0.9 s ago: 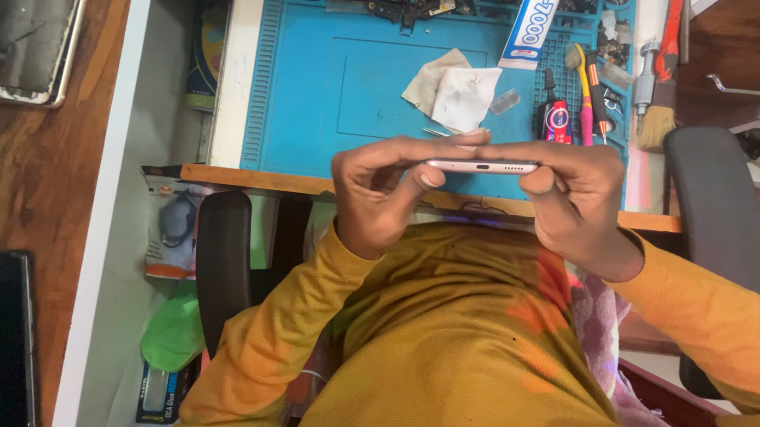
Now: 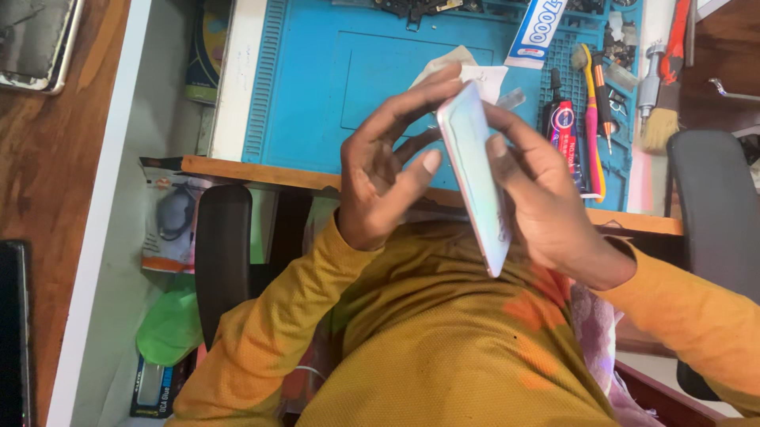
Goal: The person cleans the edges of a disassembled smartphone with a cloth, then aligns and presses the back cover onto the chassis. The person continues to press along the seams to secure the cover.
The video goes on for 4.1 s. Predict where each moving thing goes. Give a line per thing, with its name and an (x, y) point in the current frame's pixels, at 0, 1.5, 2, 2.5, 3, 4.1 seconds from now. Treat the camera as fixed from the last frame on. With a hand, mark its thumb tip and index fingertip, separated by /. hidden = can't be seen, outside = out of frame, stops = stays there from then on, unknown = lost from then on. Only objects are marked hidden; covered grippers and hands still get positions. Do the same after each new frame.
smartphone chassis with battery: (468, 181) (446, 198) (465, 95) (475, 107) (470, 102) (425, 103)
iridescent phone back cover: (479, 176) (458, 191) (472, 95) (483, 107) (482, 100) (456, 81)
left hand: (439, 157)/(444, 93) (420, 156)/(415, 79) (482, 60)/outside (489, 77)/(477, 14) (477, 45)/outside (406, 36)/(420, 18)
right hand: (495, 139)/(473, 110) (458, 169)/(453, 104) (477, 105)/outside (472, 134)/(457, 58) (478, 139)/(456, 18) (489, 143)/(456, 107)

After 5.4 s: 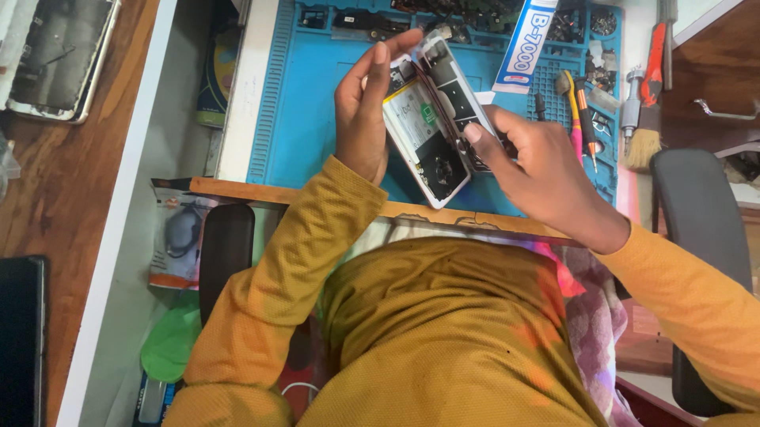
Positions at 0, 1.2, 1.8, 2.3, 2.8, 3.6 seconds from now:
smartphone chassis with battery: (423, 133) (419, 148) (409, 166) (381, 161) (398, 163) (430, 164)
iridescent phone back cover: (461, 101) (470, 115) (525, 90) (484, 91) (442, 125) (442, 125)
left hand: (380, 52)/(415, 40) (391, 54)/(414, 47) (417, 74)/(445, 63) (377, 54)/(409, 78) (383, 50)/(408, 81) (433, 69)/(434, 99)
right hand: (471, 132)/(476, 135) (481, 174)/(504, 168) (549, 132)/(530, 114) (502, 114)/(504, 106) (446, 168)/(424, 168) (467, 176)/(459, 167)

